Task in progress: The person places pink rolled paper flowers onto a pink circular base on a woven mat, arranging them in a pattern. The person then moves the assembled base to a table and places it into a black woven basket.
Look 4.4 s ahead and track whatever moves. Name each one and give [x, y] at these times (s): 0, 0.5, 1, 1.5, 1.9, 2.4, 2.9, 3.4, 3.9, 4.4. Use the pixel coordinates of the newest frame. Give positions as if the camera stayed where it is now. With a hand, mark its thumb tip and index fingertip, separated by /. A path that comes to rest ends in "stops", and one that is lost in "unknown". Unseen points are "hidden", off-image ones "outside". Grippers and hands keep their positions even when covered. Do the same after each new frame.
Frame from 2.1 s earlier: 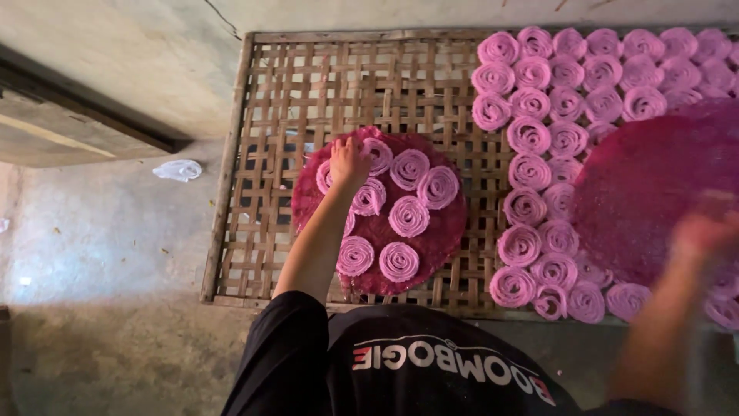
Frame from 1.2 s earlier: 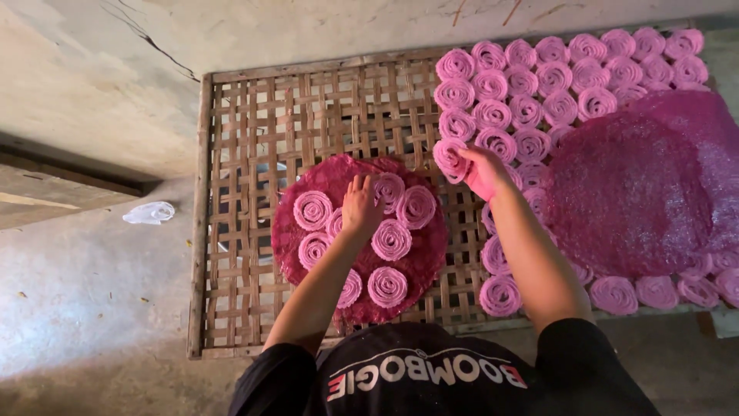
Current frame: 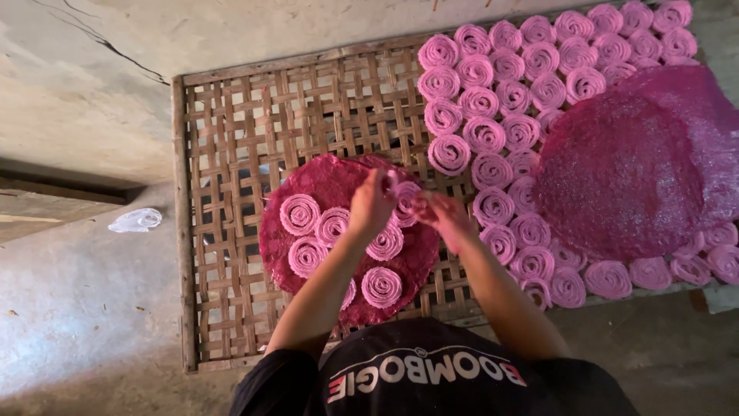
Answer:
pink rolled flower: [390, 185] [445, 187] [454, 182] [469, 177] stops
pink rolled flower: [406, 203] [414, 198] [412, 203] [418, 218] [450, 227] [469, 211] stops
pink rolled flower: [385, 240] [385, 240] [385, 240] [385, 240] [385, 240] [396, 243] [451, 254] [472, 247] stops
pink rolled flower: [335, 226] [335, 226] [335, 226] [335, 226] [335, 226] [335, 226] [335, 226] [353, 215] [380, 243] [442, 281]
left hand: [394, 190]/[386, 179] [398, 202]/[388, 178] [400, 195]/[401, 185] [422, 219]/[418, 202] [382, 240]/[379, 218] [400, 243]/[395, 231] [325, 224]/[320, 198] [346, 214]/[344, 199] [384, 248]/[386, 241] [407, 271]/[411, 244]
right hand: [430, 192]/[421, 191] [453, 181]/[455, 170] [465, 172]/[464, 161] [436, 216]/[426, 222] [457, 228]/[466, 226] [447, 244]/[450, 235] [458, 255]/[462, 241] [438, 256]/[447, 239] [415, 262]/[398, 261] [459, 279]/[457, 265]

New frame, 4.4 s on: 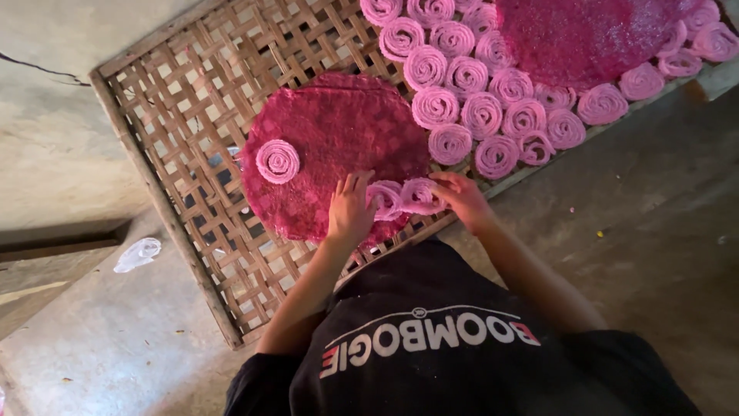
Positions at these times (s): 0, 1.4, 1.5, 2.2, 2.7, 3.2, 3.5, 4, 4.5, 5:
pink rolled flower: [423, 196] [445, 187] stops
pink rolled flower: [383, 200] [383, 200] [343, 202] [317, 123] outside outside outside outside stops
pink rolled flower: hidden [317, 215] [293, 223] [272, 239] [263, 230] [247, 219] [250, 220] [232, 183] [270, 149] [288, 6]
pink rolled flower: hidden [336, 242] [327, 239] [274, 222] stops
left hand: [378, 198]/[372, 170] [302, 207]/[299, 207] [282, 213]/[279, 211] [280, 242]/[269, 235] [263, 234]/[259, 229] [247, 219]/[250, 217] [253, 220]/[251, 214] [226, 181]/[230, 176] [244, 163]/[250, 149] [249, 182]/[244, 172]
right hand: [435, 187]/[430, 175] [394, 200]/[387, 182] [359, 213]/[348, 199] [321, 113]/[314, 108] outside [262, 19]/[249, 5] outside [265, 174]/[245, 164] [282, 142]/[271, 137] [300, 23]/[289, 12]

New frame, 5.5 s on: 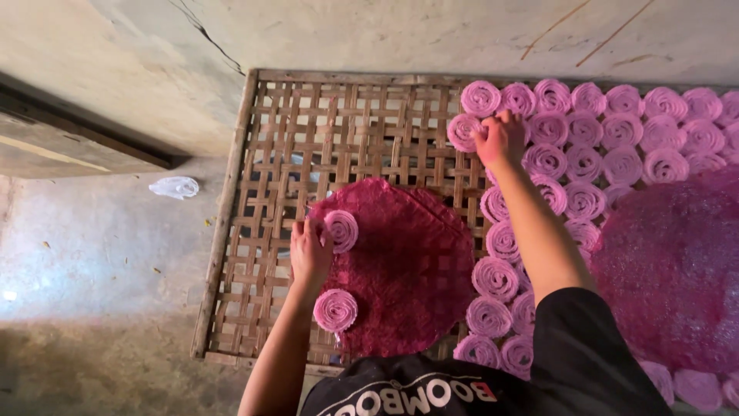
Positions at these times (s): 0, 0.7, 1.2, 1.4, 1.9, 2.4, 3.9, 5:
round dark pink mesh mat: [389, 266] [389, 266] [389, 266] [389, 266] [389, 266] [389, 266] [408, 245] [465, 279]
pink rolled flower: [465, 132] [488, 118] stops
pink rolled flower: [338, 231] [391, 230] [452, 175] [450, 175] [471, 158] [470, 159] [500, 148] [500, 148]
pink rolled flower: [335, 310] [335, 310] [335, 310] [335, 310] [335, 310] [335, 310] [494, 196] [528, 194]
left hand: [327, 230]/[318, 222] [402, 232]/[394, 219] [334, 282]/[328, 268] [336, 280]/[333, 267] [335, 281]/[331, 268] [337, 283]/[334, 269] [350, 249]/[333, 219] [498, 342]/[513, 314]
right hand: [477, 129]/[489, 125] [420, 210]/[399, 221] [458, 169]/[462, 160] [446, 171]/[455, 158] [482, 156]/[486, 137] [480, 164]/[478, 160] [495, 192]/[490, 189] [520, 350]/[522, 311]

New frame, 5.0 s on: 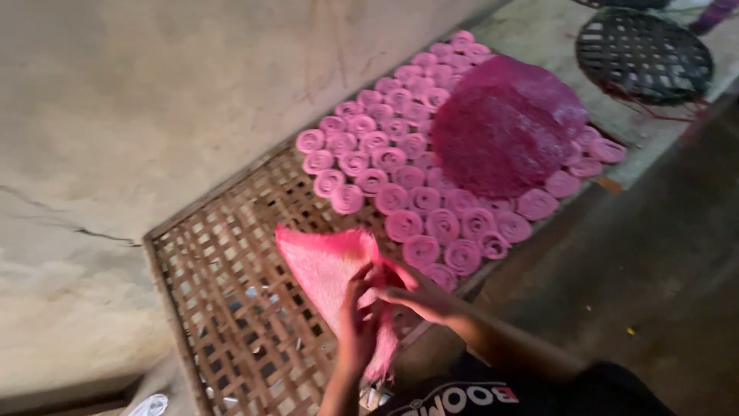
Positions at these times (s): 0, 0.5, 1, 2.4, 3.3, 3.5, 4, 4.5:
round dark pink mesh mat: [343, 283] [483, 157] [480, 190] [502, 128] [705, 49] [678, 59] outside outside
round dark pink mesh mat: [499, 136] [499, 136] [499, 136] [493, 132] [692, 59] [663, 71] outside outside
round magenta mesh mat: [533, 106] [533, 106] [533, 106] [500, 124] [694, 57] [665, 67] outside outside
black woven tray with red strings: [643, 55] [643, 55] [643, 55] [643, 55] [697, 61] [666, 75] outside outside
black woven tray with green string: [624, 3] [624, 3] [624, 3] [624, 3] [624, 3] [624, 3] [624, 3] outside
left hand: [380, 301]/[372, 274] [456, 273]/[445, 257] [465, 245]/[457, 234] [631, 178]/[616, 171] [645, 93]/[631, 83] [610, 95]/[594, 101] outside outside
right hand: [385, 291]/[375, 267] [532, 106]/[530, 106] [526, 128]/[528, 124] [555, 113]/[560, 112] outside outside outside outside

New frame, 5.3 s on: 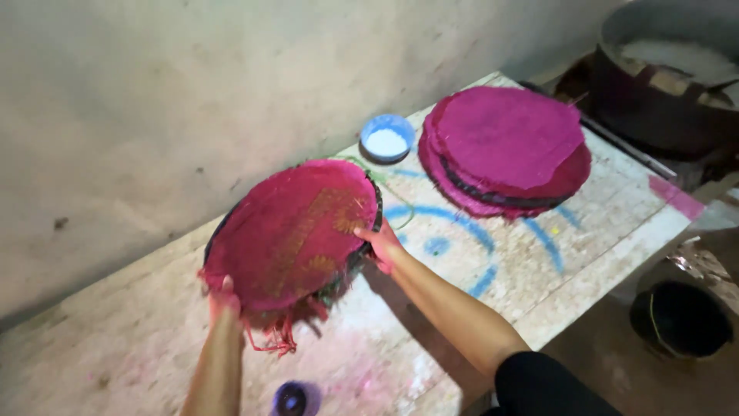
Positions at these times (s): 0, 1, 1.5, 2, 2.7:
round dark pink mesh mat: [293, 235] [521, 163] [512, 148] stops
round dark pink mesh mat: [293, 237] [523, 164] [514, 149] stops
round magenta mesh mat: [296, 237] [524, 163] [515, 149] stops
black woven tray with red strings: [297, 246] [526, 171] [516, 159] stops
black woven tray with green string: [298, 250] [523, 177] [518, 162] stops
purple ribbed cylinder: [293, 400] [293, 400] [293, 400] [300, 395] [406, 151]
left hand: [229, 278]/[221, 268] [465, 209]/[461, 207] [466, 226]/[441, 221] [304, 380]/[285, 386] [425, 156]/[398, 143]
right hand: [357, 231]/[363, 214] [594, 182]/[587, 178] [587, 174]/[593, 170] [556, 220]/[558, 209] [604, 263]/[610, 250]

